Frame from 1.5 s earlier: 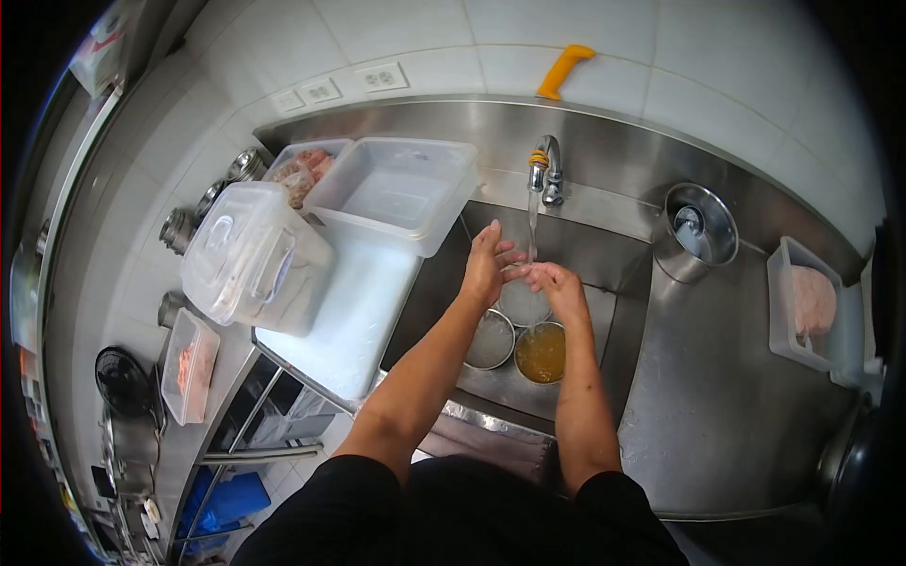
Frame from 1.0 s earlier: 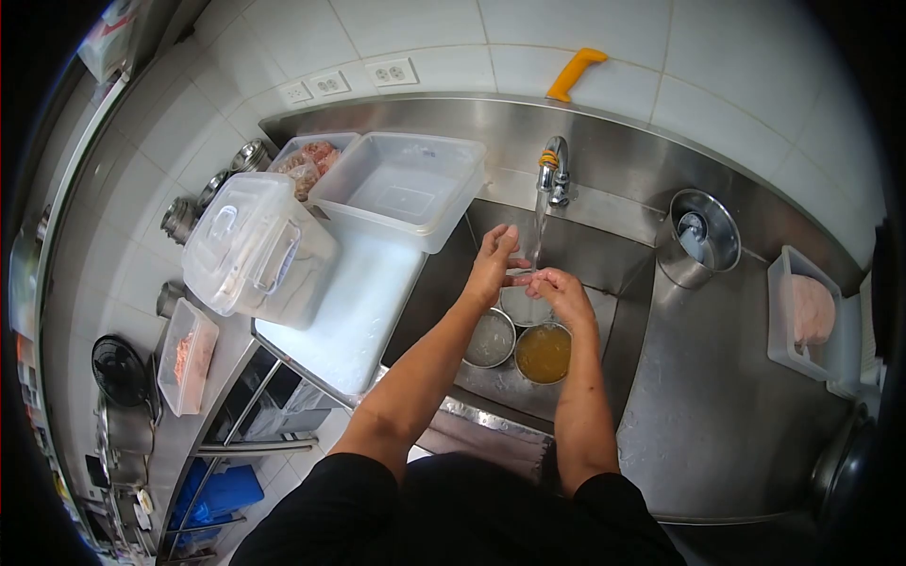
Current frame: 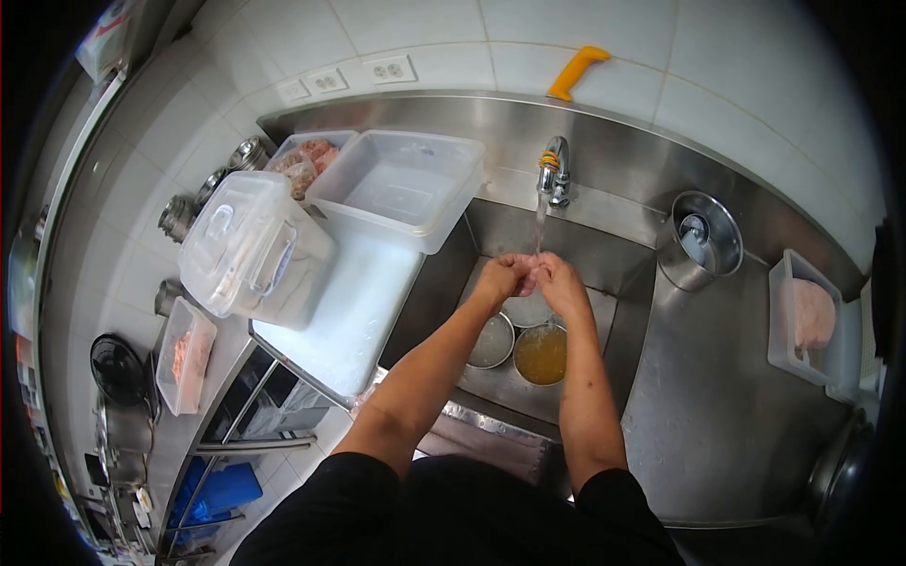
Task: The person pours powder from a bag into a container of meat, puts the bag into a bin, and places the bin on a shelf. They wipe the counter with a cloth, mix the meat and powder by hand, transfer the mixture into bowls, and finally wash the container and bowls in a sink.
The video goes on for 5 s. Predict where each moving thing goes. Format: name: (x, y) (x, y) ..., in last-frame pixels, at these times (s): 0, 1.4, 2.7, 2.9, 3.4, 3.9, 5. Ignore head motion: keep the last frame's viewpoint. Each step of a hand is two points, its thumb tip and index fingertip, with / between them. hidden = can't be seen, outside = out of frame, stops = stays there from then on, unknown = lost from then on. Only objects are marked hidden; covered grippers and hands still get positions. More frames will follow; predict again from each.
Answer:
clear plastic bag of white powder: hidden (183, 303) (185, 272) (170, 274) (145, 290) (140, 330) (148, 339)
left hand: (524, 258)/(533, 261) (437, 344)/(445, 312) (181, 250)/(181, 248) (165, 253)/(163, 255) (118, 269)/(123, 272) (121, 327)/(128, 326) (143, 345)/(148, 344)
right hand: (533, 267)/(534, 265) (528, 315)/(535, 299) (271, 372)/(280, 344) (225, 367)/(230, 346) (181, 314)/(191, 284) (162, 325)/(169, 294) (164, 330)/(161, 307)

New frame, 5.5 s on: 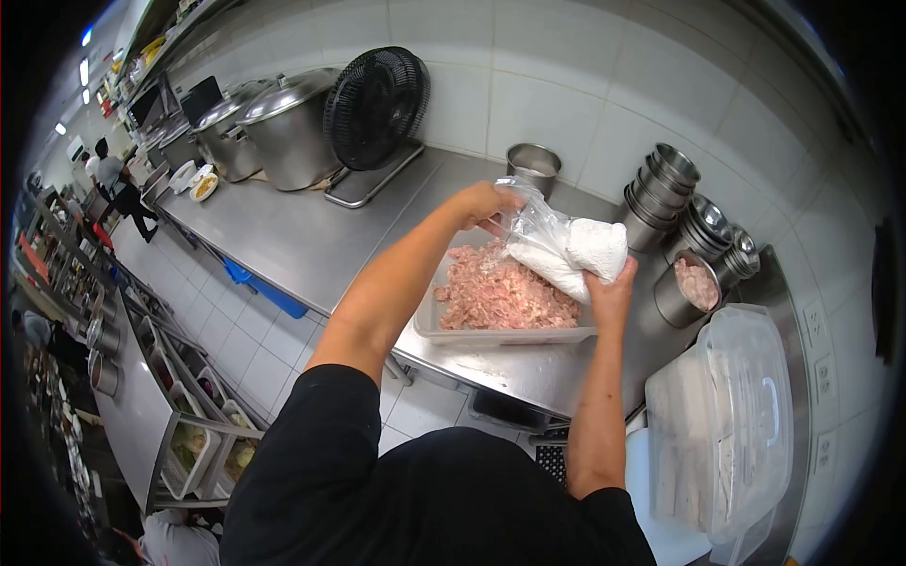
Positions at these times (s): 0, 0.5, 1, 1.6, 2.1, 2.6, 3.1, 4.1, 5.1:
clear plastic bag of white powder: (565, 246) (591, 265) (626, 275) (562, 272) (576, 240) (599, 264) (590, 256) (667, 322) (745, 343)
translucent bin lid with handle: (746, 417) (746, 417) (746, 417) (746, 417) (746, 417) (746, 417) (746, 417) (746, 417) (768, 429)
left hand: (521, 203)/(521, 206) (551, 218)/(549, 224) (598, 227)/(593, 231) (529, 221)/(525, 227) (558, 186)/(551, 187) (587, 208)/(574, 209) (570, 197)/(559, 201) (701, 289)/(700, 284) (744, 344)/(753, 312)
right hand: (587, 268)/(620, 252) (617, 287)/(646, 268) (651, 302)/(680, 287) (590, 292)/(620, 274) (593, 260)/(627, 254) (614, 282)/(646, 275) (607, 276)/(639, 270) (614, 361)/(627, 356) (741, 511)/(760, 499)

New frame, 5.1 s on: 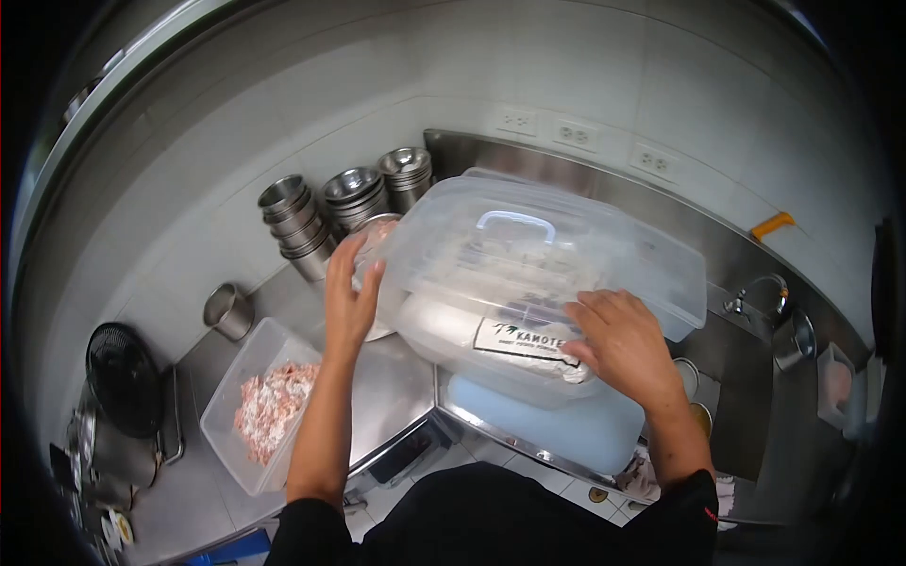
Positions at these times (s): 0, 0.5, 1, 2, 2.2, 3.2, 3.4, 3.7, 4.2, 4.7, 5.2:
translucent bin lid with handle: (512, 262) (549, 168) (609, 220) (597, 226) stops
printed Kamote starch bag: (529, 333) (529, 333) (529, 333) (529, 333) (529, 333) (521, 286) (468, 262) (452, 255) (463, 267) (452, 272) (467, 275)
left hand: (379, 265)/(360, 236) (411, 327)/(405, 313) (408, 328)/(405, 313) (356, 308)/(340, 293) (381, 357)/(374, 343) (422, 326)/(426, 310) (405, 324)/(411, 299) (383, 302)/(388, 275) (448, 304)/(436, 284) (362, 272)/(356, 252) (442, 279)/(406, 250)
right hand: (573, 346)/(580, 313) (624, 221)/(645, 208) (645, 268)/(658, 251) (586, 349)/(596, 304) (545, 347)/(550, 311) (515, 189)/(529, 183) (446, 182)/(462, 171) (470, 176)/(475, 156) (494, 191)/(495, 187) (404, 241)/(402, 232) (508, 253)/(484, 234)

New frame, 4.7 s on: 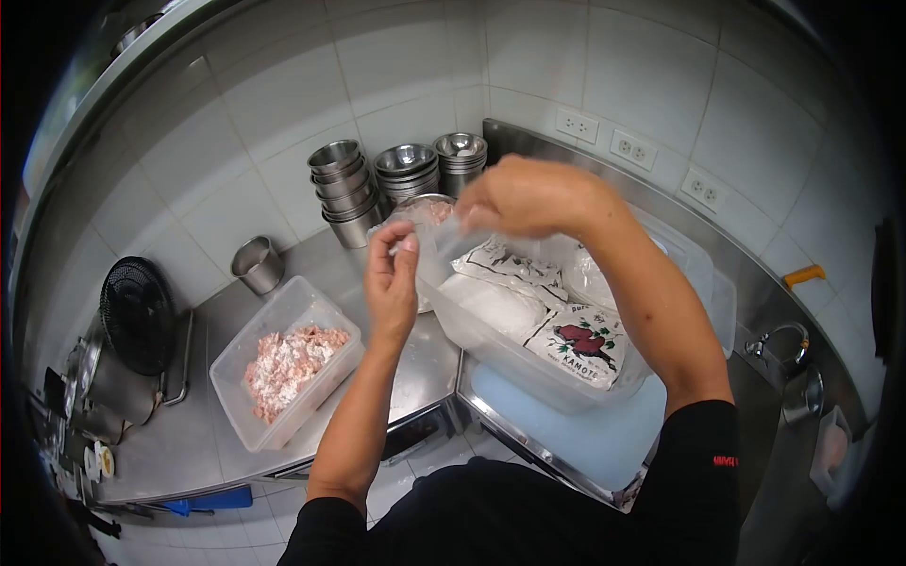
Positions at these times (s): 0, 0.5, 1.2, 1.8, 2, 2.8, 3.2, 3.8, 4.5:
clear plastic bag of white powder: (422, 262) (422, 262) (422, 262) (422, 262) (422, 262) (375, 326) (357, 385) (352, 375) (360, 394)
printed Kamote starch bag: (505, 260) (511, 267) (539, 254) (501, 257) stops
left hand: (417, 243)/(413, 223) (492, 266)/(458, 231) (553, 277)/(550, 219) (496, 241)/(494, 211) (371, 223)/(331, 202) (375, 305)/(372, 305) (351, 365)/(358, 358) (346, 375)/(350, 365) (360, 374)/(363, 362)
right hand: (471, 219)/(469, 211) (557, 253)/(536, 229) (614, 220)/(609, 197) (615, 275)/(612, 256) (614, 272)/(611, 253) (623, 310)/(621, 293) (406, 376)/(428, 318) (385, 325)/(389, 319) (368, 351)/(369, 330)

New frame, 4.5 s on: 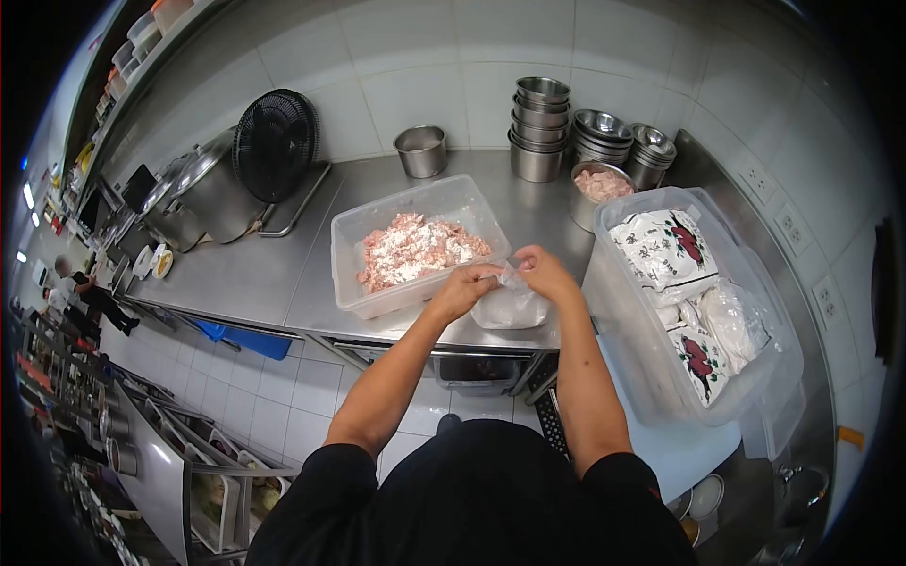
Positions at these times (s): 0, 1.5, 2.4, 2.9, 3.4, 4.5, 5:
clear plastic bag of white powder: (510, 300) (533, 295) (537, 311) (532, 313) (534, 314) (256, 409) (170, 386)
left hand: (498, 287)/(506, 277) (523, 283)/(525, 265) (525, 295)/(525, 283) (523, 302)/(516, 299) (519, 311)/(504, 299) (269, 411)/(285, 395) (192, 393)/(206, 379)
right hand: (513, 270)/(520, 254) (535, 277)/(537, 276) (531, 310)/(536, 305) (529, 297)/(535, 291) (530, 305)/(555, 285) (264, 390)/(267, 371) (175, 362)/(174, 342)

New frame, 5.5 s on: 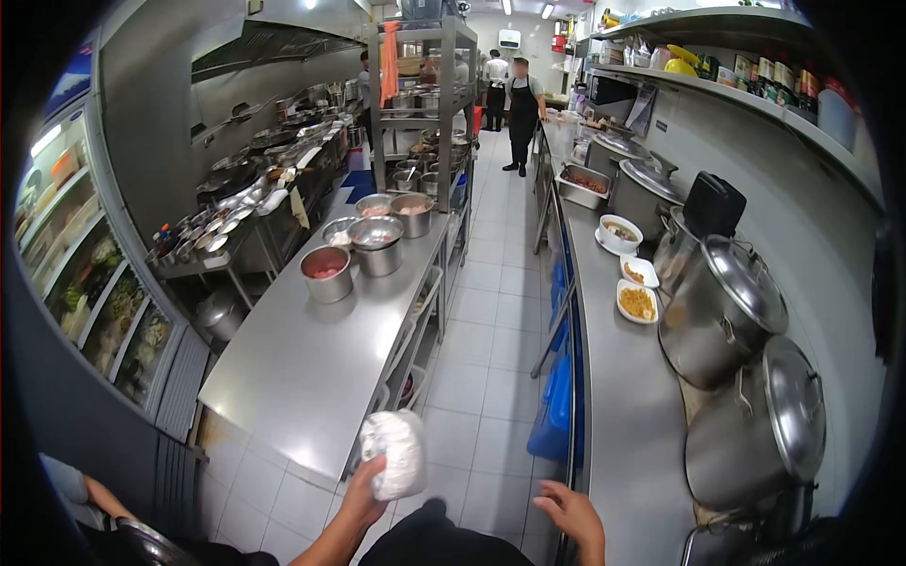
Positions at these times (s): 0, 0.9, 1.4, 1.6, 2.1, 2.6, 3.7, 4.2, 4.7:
clear plastic bag of white powder: (394, 453) (496, 214) (508, 149) (518, 135) (537, 132) (501, 130) hidden (491, 97) (482, 100)
left hand: (382, 459)/(393, 444) (488, 209)/(494, 218) (503, 145)/(505, 150) (513, 132)/(517, 136) (533, 128)/(537, 134) (499, 127)/(500, 132) unknown
right hand: (536, 501)/(545, 485) (541, 333)/(540, 342) unknown

